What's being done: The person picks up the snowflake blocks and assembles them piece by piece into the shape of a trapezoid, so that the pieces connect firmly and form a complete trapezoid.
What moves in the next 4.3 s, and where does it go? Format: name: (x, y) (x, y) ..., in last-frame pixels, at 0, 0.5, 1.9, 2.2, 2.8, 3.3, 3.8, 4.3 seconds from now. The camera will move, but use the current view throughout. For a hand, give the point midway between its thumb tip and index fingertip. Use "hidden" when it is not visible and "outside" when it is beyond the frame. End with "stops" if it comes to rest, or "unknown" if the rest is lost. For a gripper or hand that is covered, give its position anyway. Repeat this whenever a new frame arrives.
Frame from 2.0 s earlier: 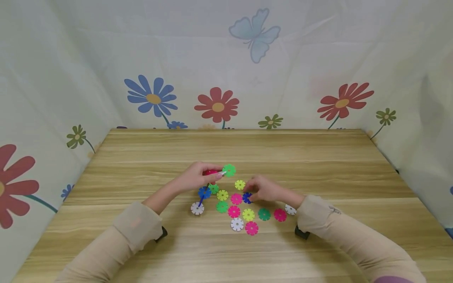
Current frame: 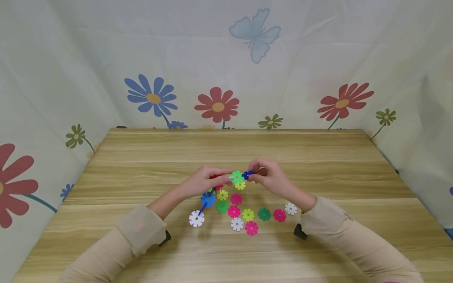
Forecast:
multicolored snowflake block chain: (214, 190) (213, 193) (216, 201) (211, 198) (207, 196) (208, 196) (209, 194) (212, 193)
dark blue snowflake block: (248, 175) (246, 179) (239, 174) (236, 173) (235, 175) (236, 176) (239, 179) (243, 182)
teal green snowflake block: (264, 214) (264, 214) (264, 214) (264, 214) (263, 213) (263, 213) (263, 199) (259, 179)
right hand: (243, 174) (242, 179) (248, 171) (255, 187) (256, 211) (258, 212) (258, 195) (254, 176)

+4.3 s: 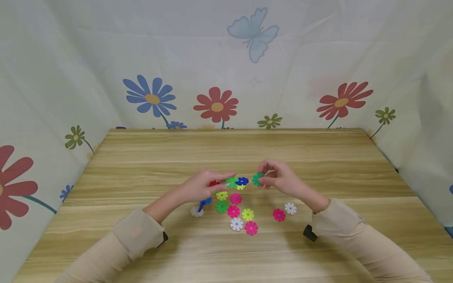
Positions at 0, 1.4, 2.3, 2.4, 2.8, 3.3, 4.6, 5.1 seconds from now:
multicolored snowflake block chain: (211, 193) (214, 203) (216, 211) (216, 211) (211, 206) (209, 200) (214, 196) (223, 197)
dark blue snowflake block: (242, 182) (245, 188) (239, 181) (238, 181) (229, 174) (218, 165) (209, 160) (210, 164)
teal green snowflake block: (258, 179) (254, 186) (242, 176) (241, 176) (233, 169) (222, 160) (211, 154) (210, 157)
pink snowflake block: (279, 215) (279, 215) (279, 215) (279, 215) (279, 215) (279, 215) (279, 209) (270, 191)
white snowflake block: (236, 224) (236, 224) (236, 224) (236, 224) (236, 224) (236, 224) (242, 221) (254, 219)
yellow snowflake block: (248, 215) (248, 215) (248, 215) (248, 215) (248, 215) (248, 215) (250, 212) (257, 207)
left hand: (229, 181) (232, 186) (235, 177) (234, 177) (227, 169) (217, 160) (208, 156) (209, 156)
right hand: (253, 176) (250, 184) (236, 171) (236, 171) (247, 179) (262, 203) (272, 208) (265, 189)

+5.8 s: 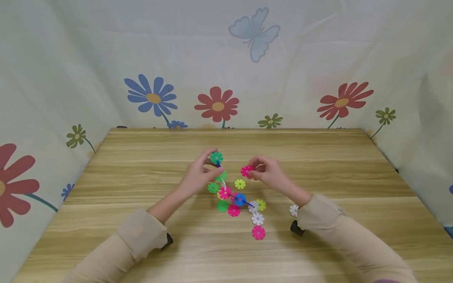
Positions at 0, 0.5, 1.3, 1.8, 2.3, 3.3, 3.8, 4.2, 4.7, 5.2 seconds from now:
multicolored snowflake block chain: (231, 197) (236, 197) (239, 197) (240, 196) (241, 197) (233, 188) (232, 186) stops
teal green snowflake block: (217, 158) (222, 158) (224, 158) (224, 156) (224, 158) (214, 153) (210, 154) (207, 157) (208, 160) (210, 162)
pink snowflake block: (247, 171) (238, 165) (233, 162) (233, 160) (232, 163) (224, 159) (219, 158) (217, 160) (217, 163) (220, 164)
yellow snowflake block: (260, 205) (261, 202) (258, 190) stops
right hand: (243, 170) (235, 165) (230, 164) (229, 162) (228, 164) (247, 182) (255, 209) (256, 217) (258, 221) (261, 211)

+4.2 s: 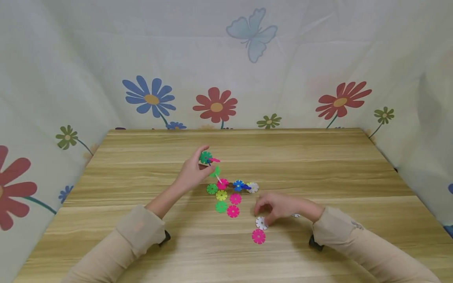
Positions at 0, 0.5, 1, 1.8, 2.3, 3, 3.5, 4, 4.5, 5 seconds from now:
multicolored snowflake block chain: (230, 185) (231, 186) (233, 185) (238, 187) (242, 189) (244, 189) (248, 189) (249, 191) (247, 182) (235, 167)
dark blue snowflake block: (210, 163) (210, 165) (213, 168) (218, 172) (221, 174) hidden hidden hidden hidden hidden
teal green snowflake block: (205, 157) (206, 160) (208, 162) (214, 167) (218, 169) (218, 174) (219, 177) (220, 178) (220, 170) (207, 159)
pink snowflake block: (215, 160) (215, 163) (218, 165) (224, 170) (228, 172) (229, 175) (230, 177) (232, 177) (230, 169) (216, 156)
white snowflake block: (261, 223) (262, 223) (264, 216) (248, 181) (242, 176) (239, 176) (240, 176) (241, 176) (239, 167) (224, 153)
left hand: (209, 155) (211, 158) (213, 163) (221, 169) (224, 171) (227, 174) (229, 176) (230, 178) (230, 168) (216, 156)
right hand: (255, 218) (257, 221) (260, 212) (246, 179) (240, 174) (236, 174) (237, 175) (236, 176) (235, 166) (241, 170)

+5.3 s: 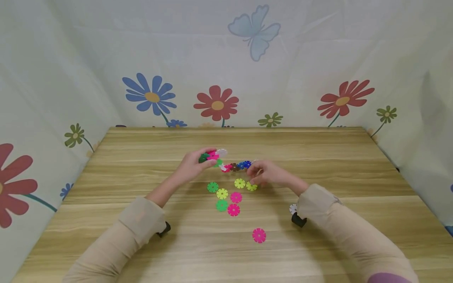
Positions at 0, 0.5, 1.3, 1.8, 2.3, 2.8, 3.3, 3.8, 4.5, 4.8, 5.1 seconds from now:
multicolored snowflake block chain: (234, 167) (231, 171) (234, 175) (239, 180) (242, 180) (246, 183) (249, 185) (250, 187) (250, 183) (247, 179) (238, 169)
teal green snowflake block: (203, 158) (201, 160) (203, 165) (207, 168) (212, 169) (219, 172) (222, 175) (224, 178) hidden hidden hidden
pink snowflake block: (213, 156) (211, 159) (213, 163) (218, 168) (223, 168) (229, 172) (232, 175) (234, 178) (228, 176) (225, 174) (217, 165)
white snowflake block: (222, 153) (219, 156) (221, 162) (227, 166) (232, 167) (239, 171) (242, 174) (243, 177) (237, 173) (234, 171) (225, 163)
yellow snowflake block: (251, 186) (251, 186) (256, 186) (260, 182) (258, 173) (254, 173) (253, 175) (251, 178) (246, 173) (242, 169) (233, 161)
left hand: (214, 155) (211, 157) (213, 163) (218, 167) (223, 168) (229, 172) (231, 174) (233, 178) (235, 174) (232, 172) (223, 164)
right hand: (244, 178) (246, 183) (253, 184) (257, 180) (255, 172) (251, 170) (249, 171) (247, 175) (243, 167) (241, 165) (242, 169)

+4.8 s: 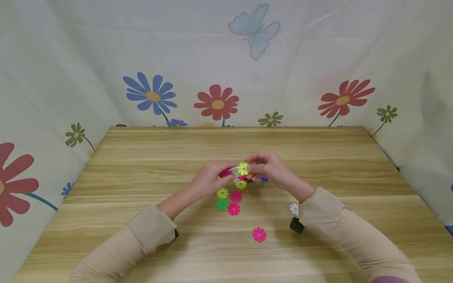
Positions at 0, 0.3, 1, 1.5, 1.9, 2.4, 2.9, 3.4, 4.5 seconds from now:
multicolored snowflake block chain: (247, 178) (239, 169) (228, 166) (228, 167) (229, 168) (234, 174) (238, 179) (241, 182) (243, 186)
pink snowflake block: (225, 173) (217, 165) (207, 162) (207, 163) (208, 164) (212, 168) (217, 172) (220, 174) (222, 178)
white snowflake block: (234, 171) (225, 162) (215, 159) (215, 159) (216, 161) (220, 165) (225, 169) (229, 172) (231, 175)
yellow snowflake block: (243, 168) (234, 160) (224, 157) (224, 157) (225, 159) (229, 162) (235, 169) (238, 171) (240, 174)
yellow snowflake block: (241, 184) (241, 184) (240, 184) (242, 185) (245, 185) (252, 177) (254, 169) (251, 169) (249, 172)
left hand: (232, 171) (223, 164) (213, 160) (213, 160) (214, 161) (218, 165) (223, 171) (226, 173) (229, 175)
right hand: (241, 164) (242, 169) (237, 181) (236, 184) (242, 183) (249, 175) (250, 168) (248, 166) (246, 173)

